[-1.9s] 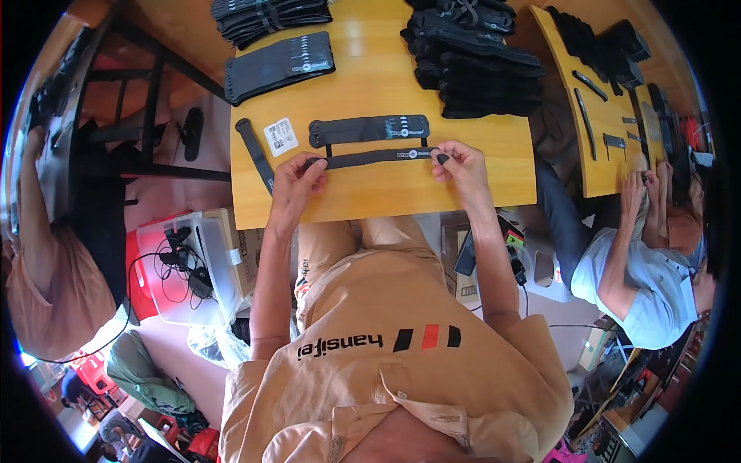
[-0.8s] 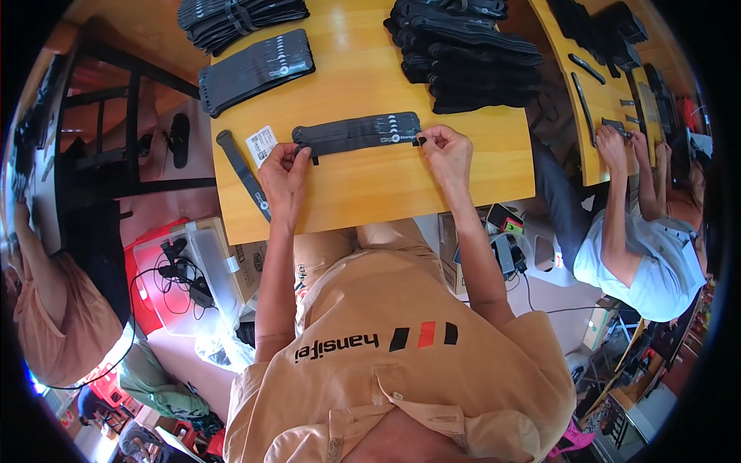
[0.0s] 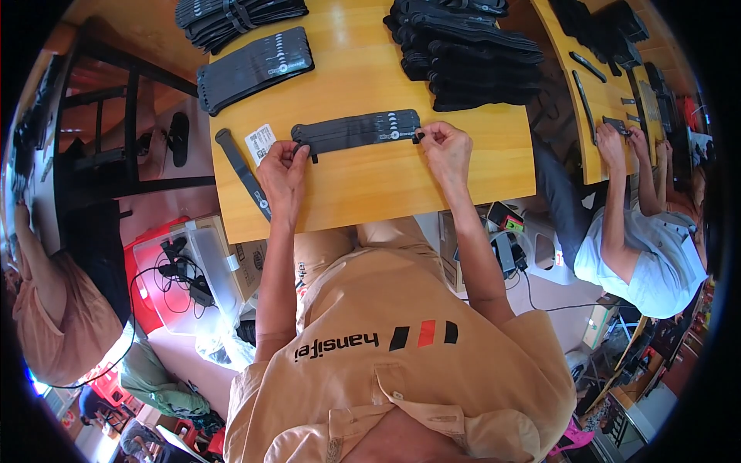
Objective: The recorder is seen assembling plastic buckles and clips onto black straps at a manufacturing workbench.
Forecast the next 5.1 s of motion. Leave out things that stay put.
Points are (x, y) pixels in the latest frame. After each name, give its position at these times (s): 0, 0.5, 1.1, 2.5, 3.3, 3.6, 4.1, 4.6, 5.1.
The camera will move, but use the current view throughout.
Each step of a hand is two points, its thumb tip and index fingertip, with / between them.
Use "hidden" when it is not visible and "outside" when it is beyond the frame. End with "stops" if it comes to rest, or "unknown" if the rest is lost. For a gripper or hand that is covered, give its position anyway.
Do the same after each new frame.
small stack of black straps: (244, 174) (244, 174) (244, 174) (244, 174) (283, 191) (277, 192) (280, 190) (289, 186) (285, 182)
left hand: (305, 147)/(298, 149) (304, 145)/(297, 148) (303, 142)/(293, 145) (254, 209)/(248, 196) (303, 215)/(314, 212) (303, 215)/(314, 206) (324, 216)/(320, 203) (340, 223)/(330, 209) (339, 219)/(328, 204)
right hand: (422, 132)/(424, 134) (423, 130)/(424, 132) (422, 127)/(423, 130) (337, 196)/(340, 167) (320, 235)/(320, 220) (353, 226)/(344, 219) (352, 242)/(347, 234) (355, 235)/(352, 227) (363, 240)/(357, 234)

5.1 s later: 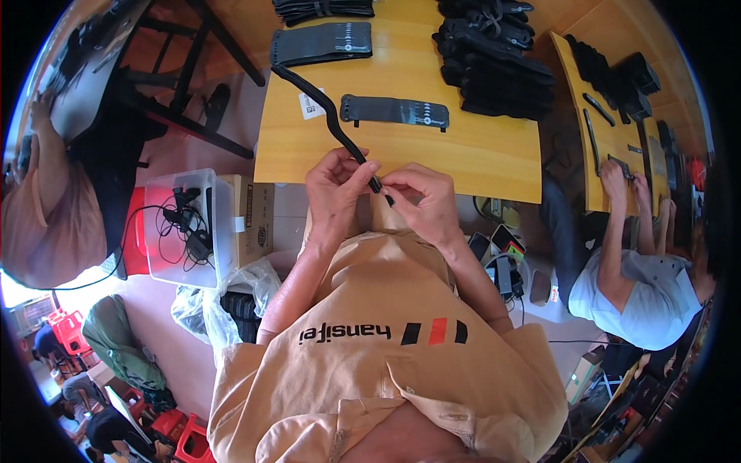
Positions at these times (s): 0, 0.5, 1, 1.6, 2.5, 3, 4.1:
left hand: (374, 162)/(366, 151) (380, 167)/(370, 156) (377, 164)/(365, 156) (374, 166)/(369, 154) (378, 174)/(371, 153) (375, 174)/(368, 192) (360, 170)/(358, 198)
right hand: (389, 189)/(385, 181) (390, 190)/(386, 183) (380, 186)/(381, 181) (382, 176)/(385, 176) (386, 178)/(386, 173) (384, 180)/(385, 175) (377, 177)/(380, 177)

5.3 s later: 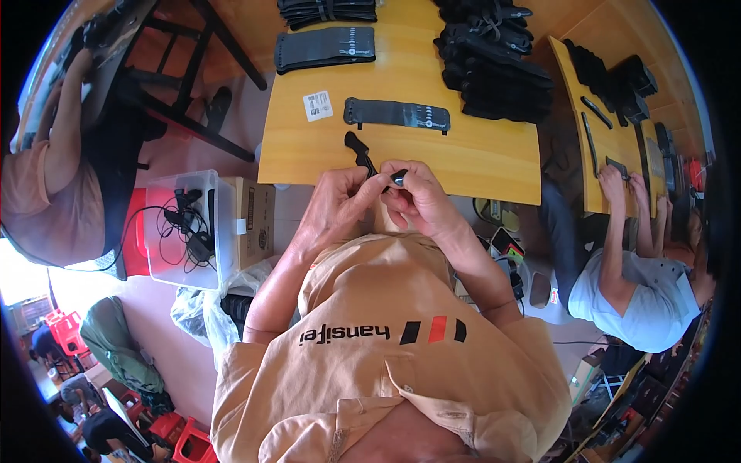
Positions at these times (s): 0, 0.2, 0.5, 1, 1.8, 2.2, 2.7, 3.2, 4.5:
small stack of black straps: (364, 159) (377, 166) (368, 152) (381, 191) (266, 134) (294, 141) stops
black strap with white logo: hidden hidden hidden (403, 179) (521, 193) (518, 214) (400, 183) (398, 144) (396, 132)
left hand: (381, 177)/(360, 203) (374, 176)/(363, 209) (361, 162)/(359, 198) (370, 184)/(356, 215) (245, 166)/(252, 187) (284, 174)/(287, 200) (405, 193)/(407, 194) (350, 143)/(349, 148) (348, 128)/(341, 129)
right hand: (392, 172)/(398, 189) (396, 171)/(403, 190) (372, 182)/(387, 190) (411, 167)/(403, 180) (558, 173)/(557, 189) (539, 199)/(535, 199) (436, 180)/(428, 168) (453, 149)/(450, 146) (450, 141)/(453, 134)

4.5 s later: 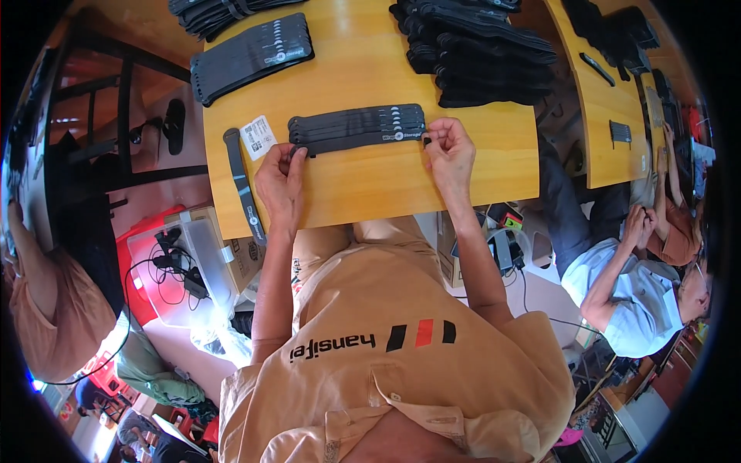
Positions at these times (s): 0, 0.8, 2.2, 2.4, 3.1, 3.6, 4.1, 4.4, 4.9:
small stack of black straps: (242, 185) (242, 185) (242, 185) (242, 185) (242, 185) (229, 177) (268, 211) (263, 202) (270, 192)
left hand: (301, 149)/(294, 150) (300, 148)/(293, 149) (285, 142)/(270, 133) (353, 144)/(319, 106) (347, 148)/(307, 112) (253, 206)/(239, 203) (297, 219)/(298, 218) (325, 237)/(326, 205) (340, 235)/(330, 202)
right hand: (427, 137)/(430, 129) (427, 134)/(430, 127) (437, 128)/(437, 123) (398, 127)/(407, 99) (383, 130)/(398, 95) (408, 145)/(403, 130) (323, 260)/(310, 256) (354, 244)/(351, 237) (365, 241)/(356, 233)

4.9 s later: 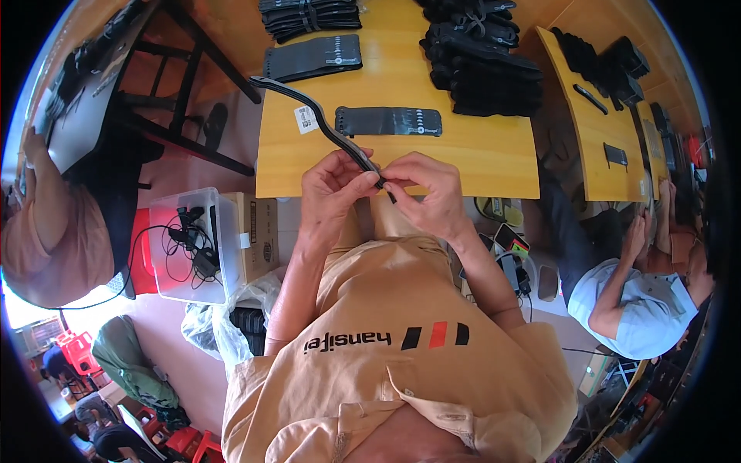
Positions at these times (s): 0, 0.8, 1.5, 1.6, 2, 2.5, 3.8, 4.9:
small stack of black straps: (325, 128) (326, 117) (326, 127) (325, 125) (316, 135) (299, 129) (326, 128) (332, 111)
left hand: (372, 174)/(367, 152) (375, 166)/(368, 150) (371, 166)/(368, 160) (369, 164)/(367, 159) (359, 170)/(360, 169) (345, 166)/(343, 158) (361, 175)/(362, 194) (371, 173)/(365, 192)
right hand: (391, 186)/(386, 173) (395, 181)/(392, 171) (379, 181)/(378, 173) (377, 178)/(375, 170) (375, 182)/(371, 177) (362, 179)/(359, 174) (371, 190)/(377, 189) (381, 177)/(383, 178)

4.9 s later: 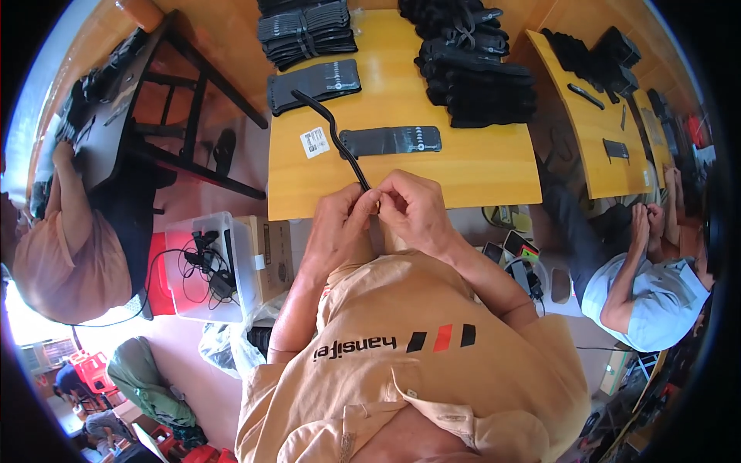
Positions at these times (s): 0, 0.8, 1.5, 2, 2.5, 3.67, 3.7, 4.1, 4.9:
small stack of black straps: (335, 135) (353, 150) (370, 161) (380, 169) (354, 220) (298, 168) stops
black strap with white logo: hidden hidden hidden hidden (431, 185) (508, 190) (505, 195) (404, 200) (390, 172)
left hand: (375, 191)/(370, 209) (366, 185)/(362, 219) (364, 184)/(354, 223) (372, 187)/(375, 222) (313, 230)/(298, 257) (281, 206)/(293, 224) (278, 206)/(288, 223) (415, 210)/(417, 204) (343, 176)/(340, 178)
right hand: (384, 194)/(385, 195) (374, 203)/(383, 200) (390, 187)/(403, 207) (379, 198)/(392, 204) (474, 165)/(468, 167) (554, 185)/(546, 181) (550, 189)/(541, 185) (443, 195)/(432, 181) (435, 171)/(434, 167)

